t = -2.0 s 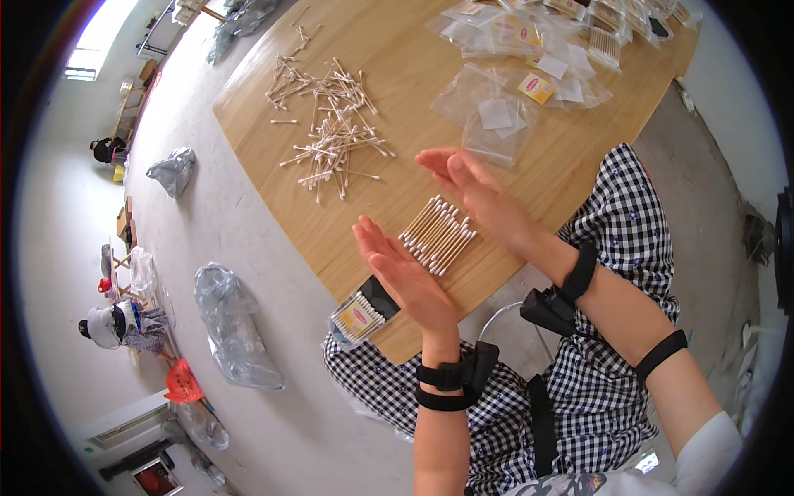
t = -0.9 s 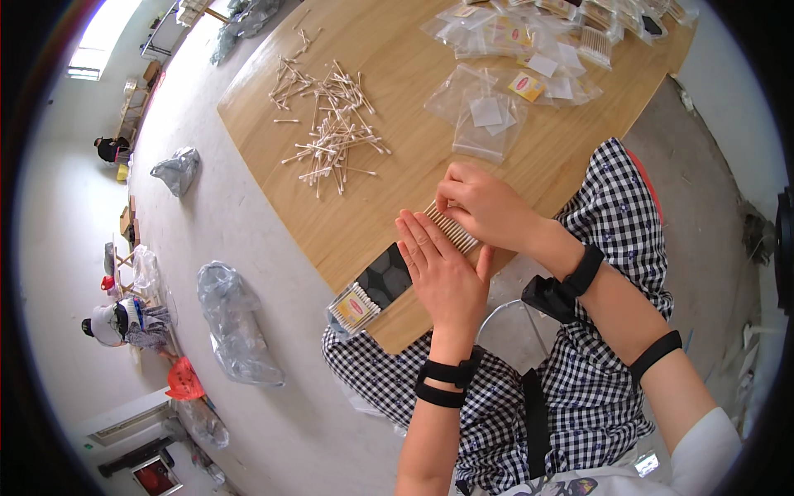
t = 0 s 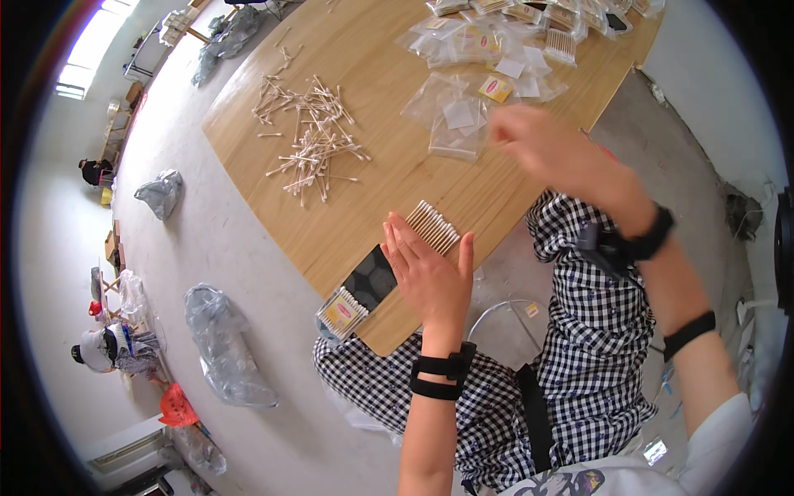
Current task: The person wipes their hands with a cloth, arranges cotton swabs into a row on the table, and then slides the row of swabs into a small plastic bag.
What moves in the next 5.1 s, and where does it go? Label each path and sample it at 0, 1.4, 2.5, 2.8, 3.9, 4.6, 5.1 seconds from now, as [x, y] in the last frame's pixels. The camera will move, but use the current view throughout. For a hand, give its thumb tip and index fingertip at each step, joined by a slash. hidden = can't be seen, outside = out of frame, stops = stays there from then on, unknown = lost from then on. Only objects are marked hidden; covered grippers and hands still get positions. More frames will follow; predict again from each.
left hand: [471, 234]/[399, 217] [363, 268]/[346, 241] [494, 247]/[415, 217] unknown
right hand: [513, 148]/[509, 138] [453, 170]/[425, 172] [453, 186]/[450, 182] [475, 234]/[472, 231] [473, 226]/[468, 226] [468, 224]/[464, 223] [464, 219]/[460, 216]

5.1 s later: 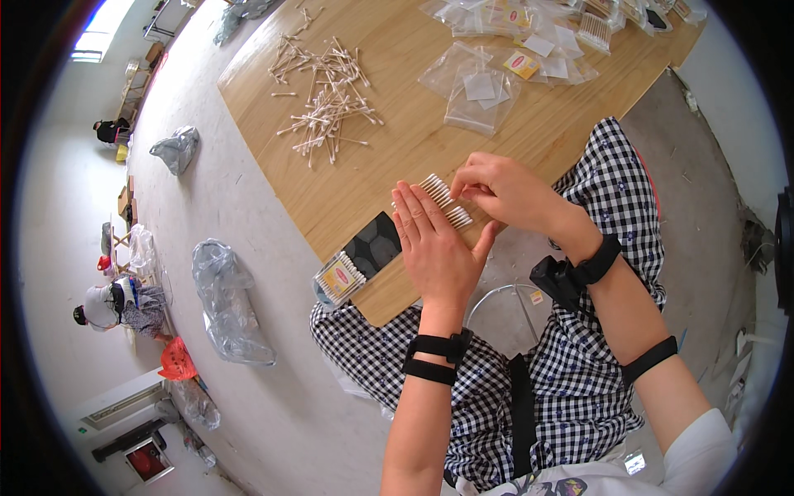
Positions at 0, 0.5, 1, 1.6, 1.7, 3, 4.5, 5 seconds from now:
row of cotton swabs: [440, 205] [441, 204] [445, 210] [447, 211] [447, 210] [401, 249] hidden hidden
right hand: [467, 197]/[463, 194] [463, 191]/[458, 191] [460, 184]/[458, 182] [459, 187]/[454, 186] [459, 188]/[454, 186] [384, 219]/[366, 184] [325, 260]/[306, 232] [331, 249]/[329, 222]

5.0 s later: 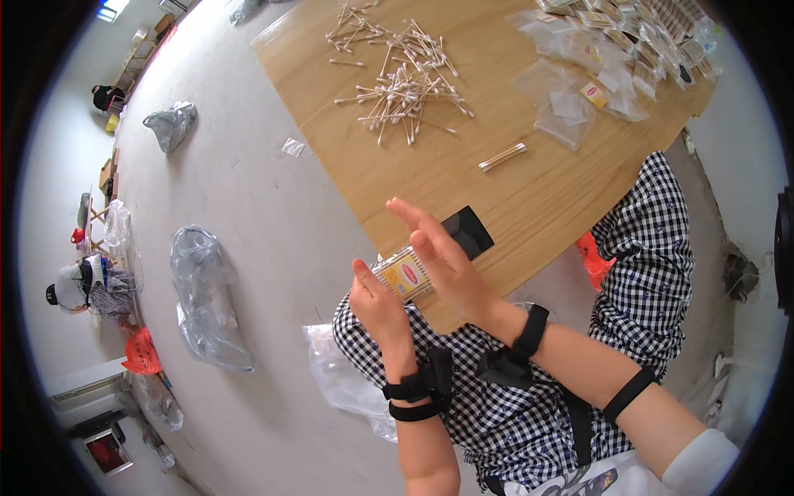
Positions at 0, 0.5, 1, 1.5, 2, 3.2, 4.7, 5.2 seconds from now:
a few cotton swabs: [502, 157] [502, 157] [502, 157] [502, 157] [493, 175] hidden [516, 173] [516, 173]
bunch of cotton swabs: hidden hidden hidden hidden hidden [470, 114] [492, 141] [488, 143]
empty clear plastic bag: hidden hidden hidden hidden hidden [521, 86] [521, 86] [533, 22]
left hand: [355, 260]/[387, 281] [370, 302]/[370, 300] [407, 292]/[409, 294] [418, 366]/[405, 369] [472, 280]/[462, 269] [491, 160]/[471, 152] [503, 192]/[494, 177] [503, 196]/[493, 182]
right hand: [420, 232]/[396, 205] outside unknown

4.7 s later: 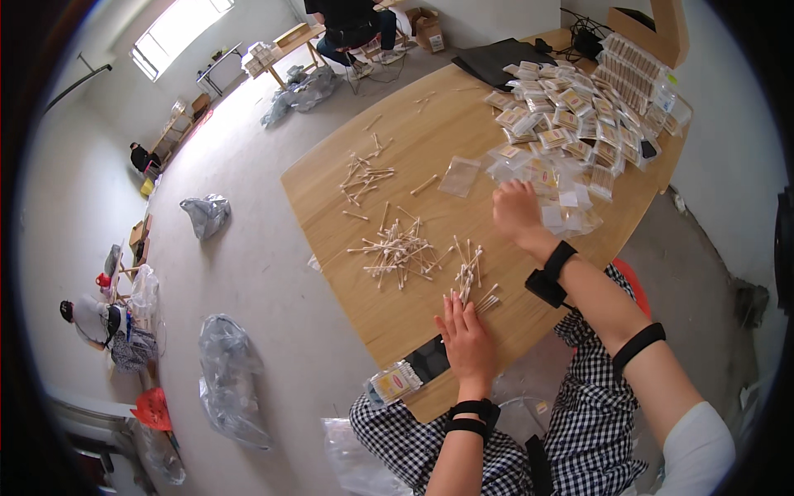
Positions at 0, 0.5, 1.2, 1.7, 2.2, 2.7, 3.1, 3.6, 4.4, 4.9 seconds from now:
bunch of cotton swabs: [468, 275] [465, 277] [467, 285] [477, 297] [474, 292] [475, 308] [466, 310] [483, 307] [488, 304] [484, 314]
single cotton swab: hidden hidden hidden hidden hidden hidden [514, 262] [668, 302] hidden hidden
single cotton swab: hidden hidden hidden hidden hidden hidden hidden hidden [504, 292] [665, 292]
empty clear plastic bag: [459, 176] [499, 160] [489, 161] stops
left hand: [477, 315]/[470, 304] [478, 318]/[470, 308] [481, 319]/[472, 305] [477, 321]/[469, 309] [463, 316]/[462, 308] [466, 330]/[466, 322] [456, 330]/[456, 324] [471, 326]/[471, 319] [482, 324]/[477, 314] [483, 327]/[457, 301]
right hand: [499, 208]/[500, 202] [464, 181]/[463, 168] [466, 257]/[462, 260] [507, 283]/[498, 277] [502, 270]/[499, 269] [486, 275]/[480, 268] [539, 249]/[536, 249] [684, 302]/[681, 299] [520, 287]/[518, 284] [679, 283]/[680, 278]

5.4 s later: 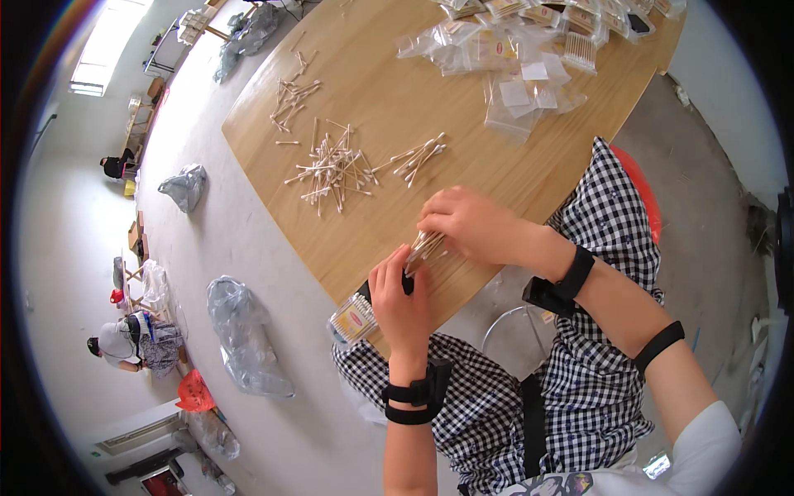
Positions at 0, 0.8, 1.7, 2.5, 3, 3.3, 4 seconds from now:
bunch of cotton swabs: [426, 246] [430, 231] [427, 222] [430, 217] [428, 215] [425, 226] [420, 234]
left hand: [424, 272]/[407, 253] [412, 259]/[409, 254] [419, 236]/[399, 215] [471, 223]/[397, 204] [466, 226]/[395, 205] [377, 269]/[340, 263] [419, 272]/[411, 276]
right hand: [450, 236]/[430, 226] [467, 204]/[465, 202] [454, 208]/[450, 194] [470, 181]/[468, 173] [453, 188]/[451, 178] [451, 163]/[445, 155] [440, 229]/[420, 197]

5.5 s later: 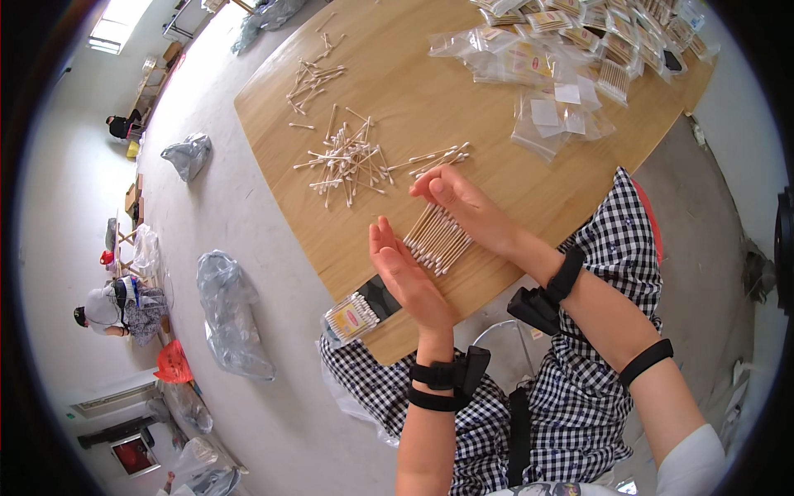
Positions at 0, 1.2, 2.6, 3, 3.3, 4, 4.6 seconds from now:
bunch of cotton swabs: [438, 238] [442, 253] stops
single cotton swab: hidden hidden hidden [459, 279] [460, 278] [462, 284] [488, 274]
left hand: [379, 253]/[375, 226] [397, 258]/[375, 227] [362, 254]/[363, 221] [429, 293]/[421, 296] [443, 295]/[434, 298] [444, 298]/[439, 298] [449, 284]/[443, 283]
right hand: [437, 180]/[422, 189] [469, 184]/[437, 189] [464, 178]/[429, 187] [476, 206]/[472, 198] [473, 216]/[474, 208] [481, 273]/[482, 269] [513, 262]/[514, 256]

